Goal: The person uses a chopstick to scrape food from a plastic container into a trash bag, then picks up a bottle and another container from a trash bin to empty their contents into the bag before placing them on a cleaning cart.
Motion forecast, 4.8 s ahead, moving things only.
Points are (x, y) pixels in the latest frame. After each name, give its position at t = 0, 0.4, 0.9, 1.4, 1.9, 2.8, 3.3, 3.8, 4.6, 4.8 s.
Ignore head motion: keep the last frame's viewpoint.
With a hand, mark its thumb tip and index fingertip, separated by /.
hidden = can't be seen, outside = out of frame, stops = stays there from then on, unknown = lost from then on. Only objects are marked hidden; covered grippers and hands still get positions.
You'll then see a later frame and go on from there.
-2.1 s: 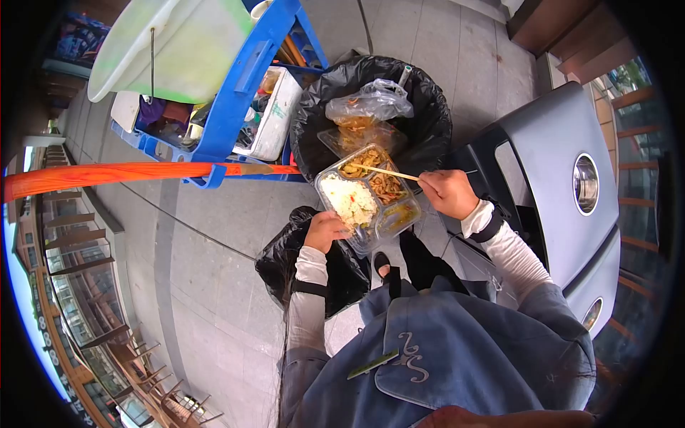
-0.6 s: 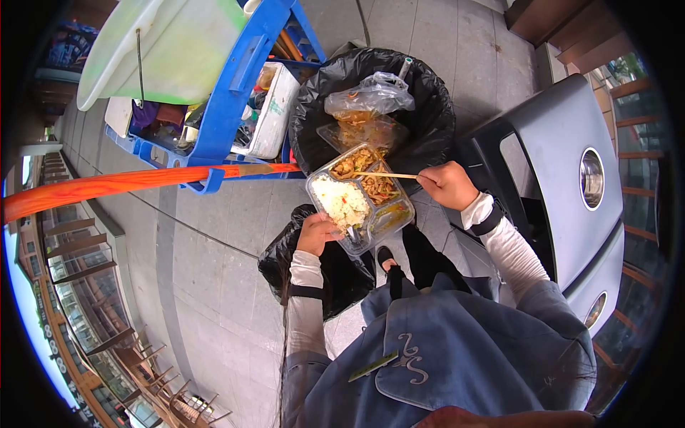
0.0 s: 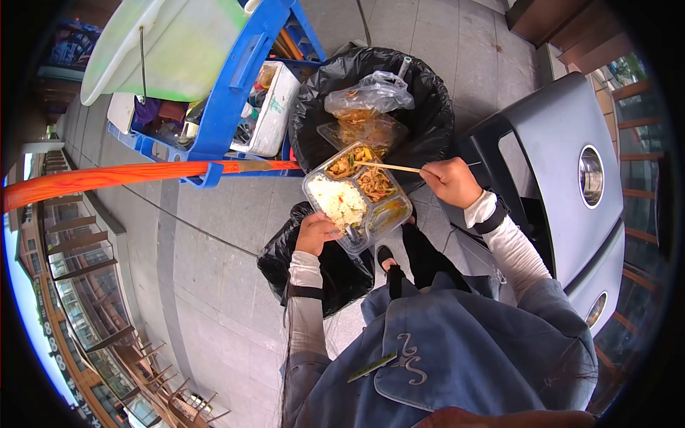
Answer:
wooden chopstick: (391, 167) (394, 162) (401, 147) (408, 140) (388, 165) (372, 188) (370, 197) (371, 194) (377, 198) (376, 191)
left hand: (330, 224)/(331, 217) (331, 224)/(331, 216) (332, 220)/(333, 215) (323, 221)/(326, 215) (322, 223)/(326, 217) (333, 228)/(334, 216) (335, 233)/(337, 223) (334, 237)/(337, 223) (335, 239)/(337, 229) (340, 238)/(342, 229)
right hand: (426, 173)/(427, 172) (423, 172)/(429, 175) (433, 162)/(435, 165) (440, 158)/(440, 156) (423, 177)/(423, 175) (406, 199)/(413, 203) (399, 212)/(406, 215) (406, 207)/(411, 210) (410, 207)/(415, 211) (413, 203)/(419, 207)

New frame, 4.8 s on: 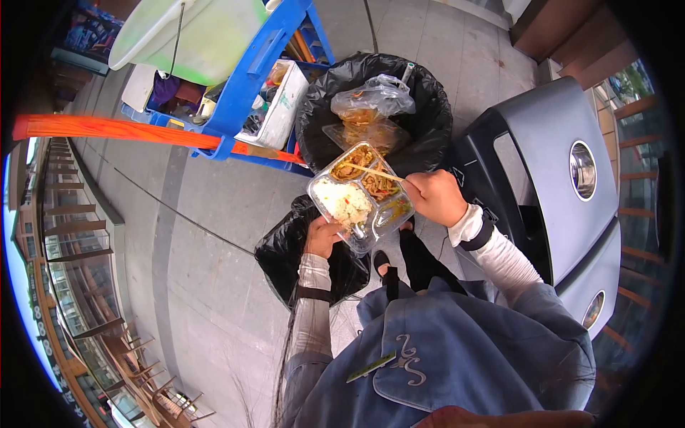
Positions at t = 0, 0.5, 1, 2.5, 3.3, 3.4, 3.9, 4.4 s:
clear meal tray with lots of rice and meat: (360, 197) (369, 191) (370, 190) (340, 259) (330, 276) (327, 279) (293, 273) (326, 241)
wooden chopstick: (376, 172) (388, 161) (398, 144) (363, 244) (350, 279) (345, 279) (312, 307) (346, 276)
left hand: (339, 225)/(341, 217) (343, 215)/(346, 209) (343, 213)/(344, 206) (316, 283)/(316, 277) (318, 308)/(321, 298) (314, 311)/(317, 302) (283, 299)/(284, 292) (310, 270)/(314, 260)
right hand: (410, 184)/(416, 190) (417, 171)/(423, 175) (431, 158)/(435, 163) (395, 249)/(402, 248) (388, 285)/(387, 280) (389, 288)/(386, 284) (347, 320)/(349, 317) (382, 294)/(384, 290)

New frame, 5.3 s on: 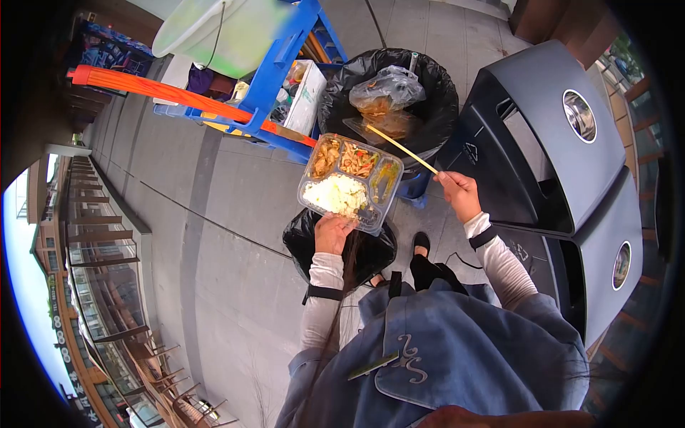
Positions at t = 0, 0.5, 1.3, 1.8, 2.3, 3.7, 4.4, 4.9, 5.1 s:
clear meal tray with lots of rice and meat: (351, 183) (319, 206) (209, 237) (185, 249) (205, 248) (124, 218) (113, 159) (115, 149) (113, 151)
wooden chopstick: (405, 150) (373, 206) (381, 229) (382, 237) (379, 249) (160, 76) (146, 28) (126, 27) (119, 27)
purple cloth: (201, 79) (201, 79) (201, 79) (201, 79) (201, 79) (187, 82) (183, 70) (139, 73) (146, 80)
left hand: (337, 217)/(339, 208) (314, 240)/(316, 230) (208, 264)/(213, 251) (176, 279)/(185, 265) (191, 273)/(196, 271) (125, 243)/(130, 233) (111, 180)/(114, 176) (112, 170)/(114, 168) (112, 172)/(115, 169)
right hand: (442, 175)/(437, 179) (409, 222)/(405, 229) (405, 257)/(397, 262) (406, 262)/(399, 267) (383, 278)/(383, 280) (169, 90)/(180, 88) (153, 51)/(162, 52) (119, 20)/(115, 19) (120, 33)/(128, 29)

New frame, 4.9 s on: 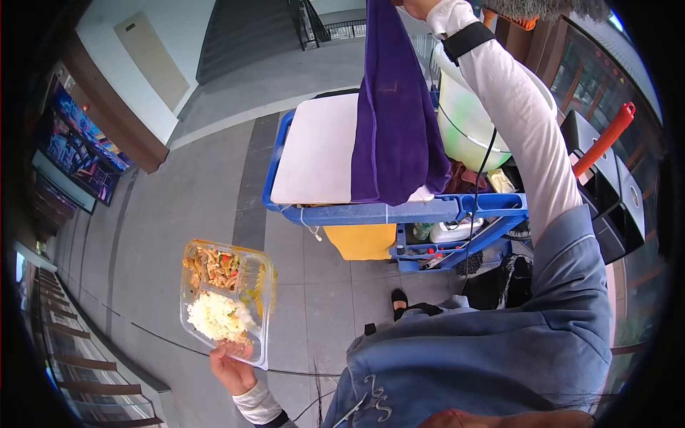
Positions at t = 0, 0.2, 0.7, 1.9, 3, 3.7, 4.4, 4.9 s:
clear meal tray with lots of rice and meat: (228, 300) (221, 304) (230, 255) (296, 142) (346, 154) stops
wooden chopstick: (362, 17) (326, 7) (354, 97) (414, 99) (574, 326) (565, 345) (563, 308) (566, 316)
purple cloth: (396, 123) (359, 149) (362, 158) (371, 147) (409, 170) stops
left hand: (221, 348)/(224, 342) (219, 351)/(223, 343) (221, 308)/(225, 300) (255, 173)/(264, 170) (298, 204)/(293, 193) (518, 298)/(513, 296) (525, 307)/(523, 311) (484, 312)/(484, 311)
right hand: outside (327, 20)/(335, 26) (380, 113)/(383, 108) (428, 128)/(432, 135) (556, 348)/(542, 352) (557, 362)/(552, 361) (566, 323)/(562, 324) (568, 328)/(564, 330)

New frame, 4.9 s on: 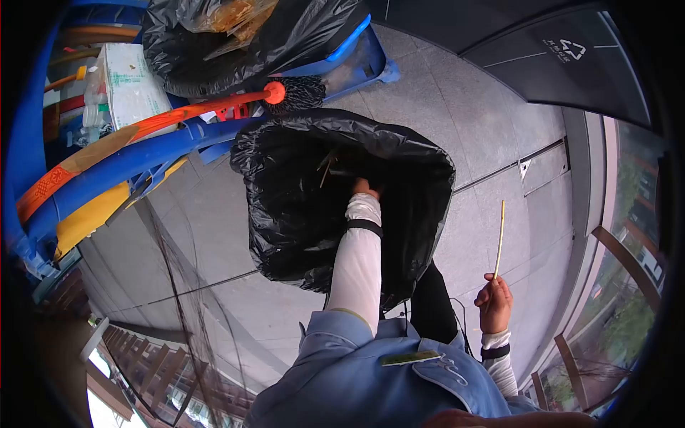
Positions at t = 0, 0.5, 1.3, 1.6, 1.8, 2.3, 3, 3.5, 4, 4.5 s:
wooden chopstick: (501, 242) (486, 231) (466, 242) (461, 241) (461, 241) (470, 227) (495, 238) (516, 249) (503, 253) (496, 252)
clear plastic container lids: hidden hidden hidden (341, 168) (340, 168) (339, 176) (319, 238) (202, 59) (237, 35) (237, 35)
left hand: (362, 175)/(364, 169) (360, 175)/(363, 173) (325, 169)/(335, 162) (317, 160)/(332, 158) (332, 169)/(332, 166) (341, 194)/(340, 198) (269, 295)/(277, 295) (109, 199)/(119, 184) (314, 164)/(319, 166) (375, 176)/(373, 173)
right hand: (496, 279)/(487, 277) (482, 266)/(474, 264) (468, 256)/(460, 255) (464, 250)/(454, 250) (464, 250)/(454, 250) (472, 267)/(462, 266) (494, 286)/(482, 284) (504, 296)/(493, 294) (494, 294)/(485, 291) (489, 286)/(482, 283)

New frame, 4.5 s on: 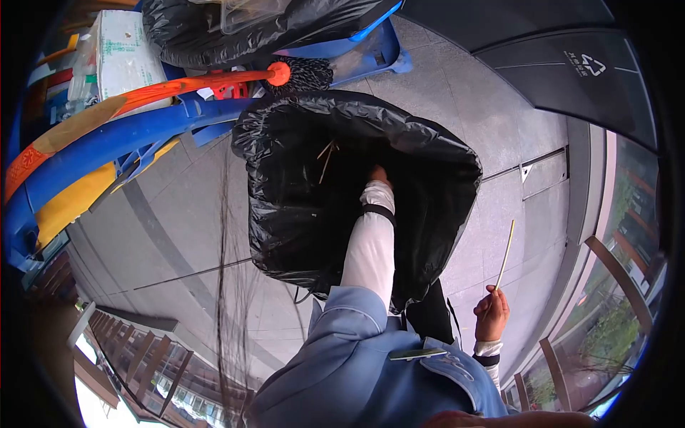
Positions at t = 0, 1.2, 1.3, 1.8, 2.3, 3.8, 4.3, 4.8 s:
wooden chopstick: (505, 257) (483, 244) (485, 239) (502, 239) (522, 256) (599, 182) (601, 140) outside
clear meal tray with rice scraps and green vegetables: hidden hidden (367, 160) (357, 165) (344, 200) (267, 336) (260, 326) (150, 102)
left hand: (378, 168)/(376, 165) (388, 182)/(382, 176) (384, 184)/(378, 182) (355, 191)/(349, 192) (348, 255)/(340, 248) (299, 381)/(295, 376) (293, 383)/(284, 375) (209, 287)/(186, 256)
right hand: (496, 291)/(489, 288) (484, 264)/(475, 262) (486, 265)/(477, 264) (499, 282)/(488, 279) (515, 304)/(503, 301) (602, 231)/(591, 231) (610, 204)/(596, 205) (615, 64)/(596, 64)

